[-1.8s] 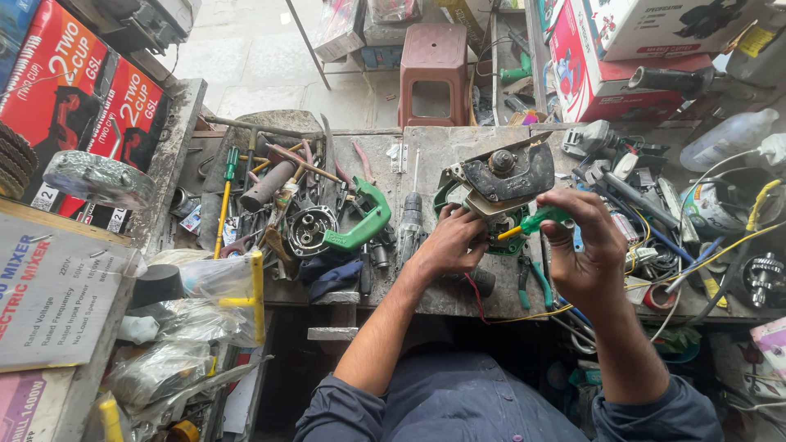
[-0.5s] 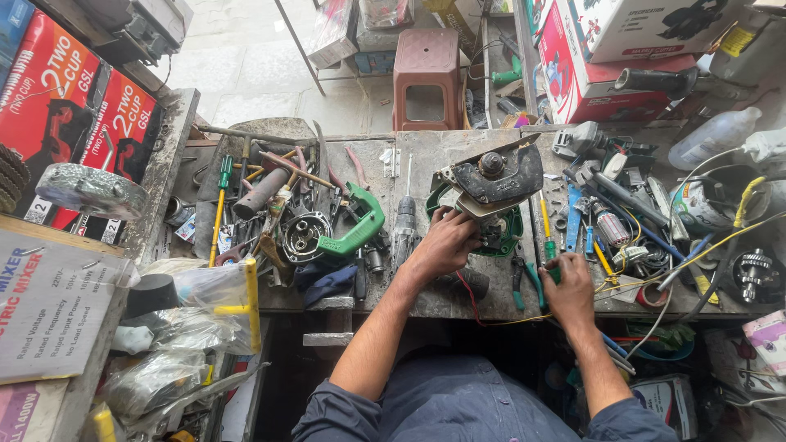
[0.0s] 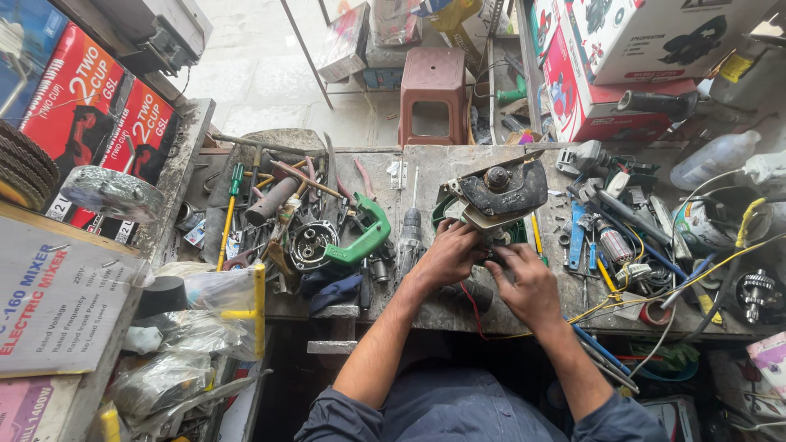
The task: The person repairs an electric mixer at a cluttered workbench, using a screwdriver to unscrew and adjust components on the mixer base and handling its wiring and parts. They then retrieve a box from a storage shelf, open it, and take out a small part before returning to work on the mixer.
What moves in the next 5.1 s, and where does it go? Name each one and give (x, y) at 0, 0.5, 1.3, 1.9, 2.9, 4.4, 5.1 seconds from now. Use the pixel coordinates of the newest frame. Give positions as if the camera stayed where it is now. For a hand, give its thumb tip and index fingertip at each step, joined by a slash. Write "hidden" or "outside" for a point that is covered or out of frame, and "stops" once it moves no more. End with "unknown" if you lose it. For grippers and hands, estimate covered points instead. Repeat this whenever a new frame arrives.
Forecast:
right hand: (491, 264)/(496, 250) (490, 261)/(490, 252) (491, 259)/(492, 251) (500, 262)/(499, 255) (473, 272)/(479, 268) (500, 264)/(513, 239) (487, 263)/(493, 244)

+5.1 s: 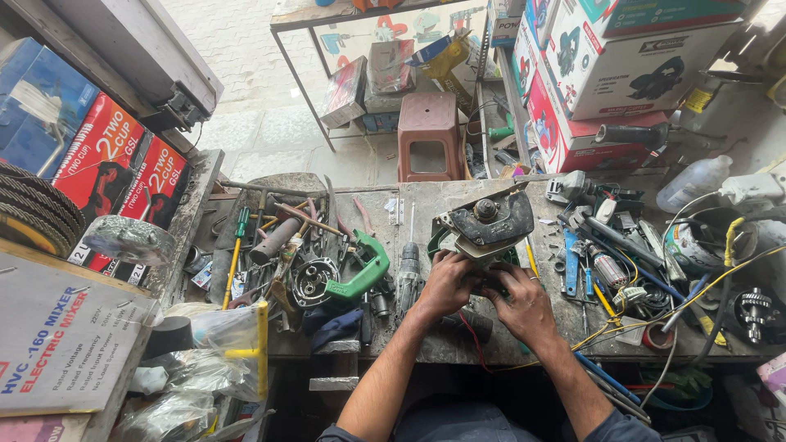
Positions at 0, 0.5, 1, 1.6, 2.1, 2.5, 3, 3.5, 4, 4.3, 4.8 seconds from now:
left hand: (474, 281)/(480, 270) (476, 279)/(480, 268) (477, 278)/(479, 272) (479, 281)/(480, 276) (480, 283)/(482, 277) (483, 286)/(483, 280) (483, 285)/(484, 278) (484, 284)/(485, 278) (486, 286)/(485, 280) (484, 285)/(484, 280) (488, 294)/(488, 278)

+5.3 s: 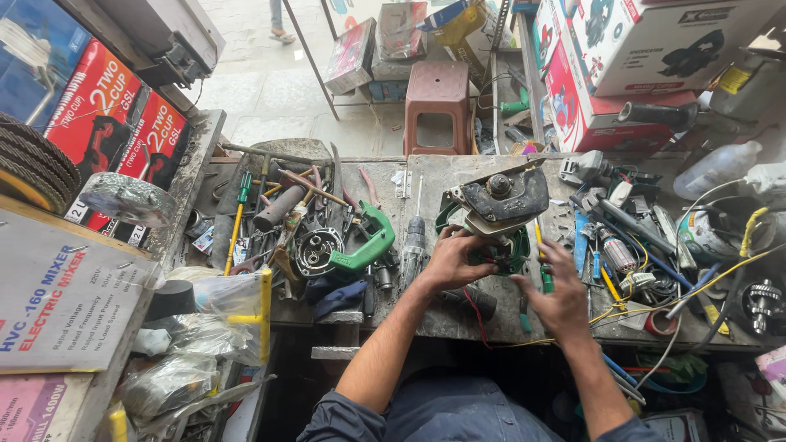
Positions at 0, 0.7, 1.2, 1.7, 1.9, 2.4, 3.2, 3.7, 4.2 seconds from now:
green-handled screwdriver with yellow shaft: (543, 258) (555, 261) (572, 259) (555, 254) (566, 253) (575, 260) (570, 253) stops
right hand: (516, 279)/(541, 246) (555, 284)/(567, 280) (596, 263)/(608, 254) (548, 262)/(570, 242) (564, 257)/(598, 242) (591, 274)/(655, 270) (593, 255)/(657, 250) stops

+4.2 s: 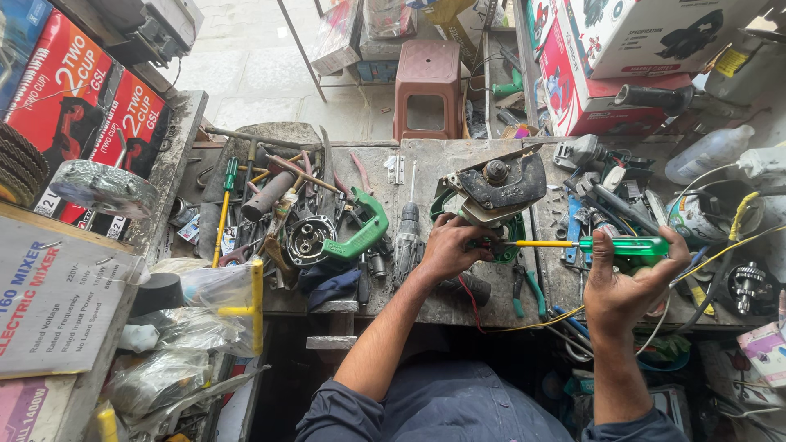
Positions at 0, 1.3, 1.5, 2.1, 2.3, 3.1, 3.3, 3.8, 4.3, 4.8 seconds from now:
green-handled screwdriver with yellow shaft: (585, 244) (539, 239) (539, 240) (537, 245) (539, 237) (534, 236) (533, 236) (538, 233) (536, 237) (544, 246)
left hand: (493, 260)/(495, 239) (482, 244)/(488, 233) stops
right hand: (593, 237)/(657, 234) (554, 248)/(570, 221) (573, 244)/(581, 217) (554, 248)/(568, 227) (569, 247)/(576, 220) (560, 231)/(560, 212) (547, 244)/(559, 215) (570, 235)/(580, 201) (554, 238)/(566, 214) (528, 250)/(532, 236)

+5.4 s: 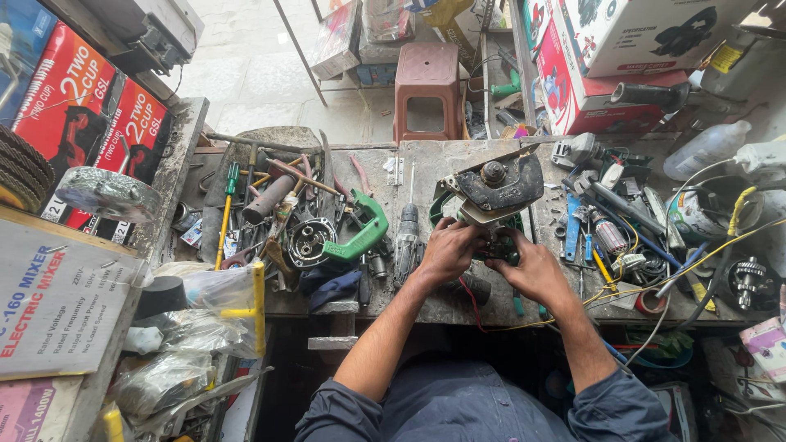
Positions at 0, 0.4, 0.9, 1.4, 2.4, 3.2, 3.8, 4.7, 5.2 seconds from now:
green-handled screwdriver with yellow shaft: (533, 227) (533, 227) hidden hidden (506, 258) (514, 260) (512, 270) (576, 239) (527, 254)
small black tool component: (501, 249) (546, 237) (537, 247) stops
right hand: (487, 263)/(501, 230) (527, 247)/(553, 222) (535, 241)/(552, 223) (486, 246)/(493, 242) (489, 250)/(498, 245) (494, 252)/(500, 243) (495, 266)/(501, 258) (564, 240)/(569, 234) (531, 272)/(519, 262)

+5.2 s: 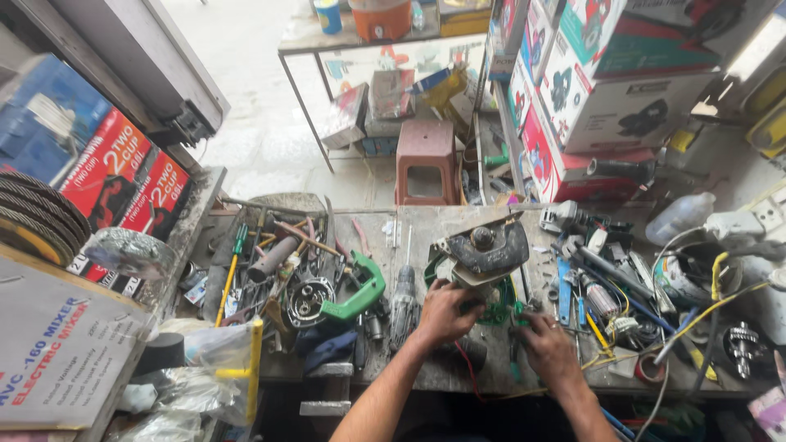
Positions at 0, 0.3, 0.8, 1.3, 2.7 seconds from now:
green-handled screwdriver with yellow shaft: (522, 317) (526, 337) (505, 332) (505, 332) hidden
left hand: (481, 308)/(479, 298) (481, 311)/(480, 302) (481, 309)/(479, 302) (481, 310)/(479, 301) (468, 323)/(463, 302)
right hand: (527, 336)/(515, 325) (514, 347)/(513, 316) outside outside (492, 303)/(493, 298)

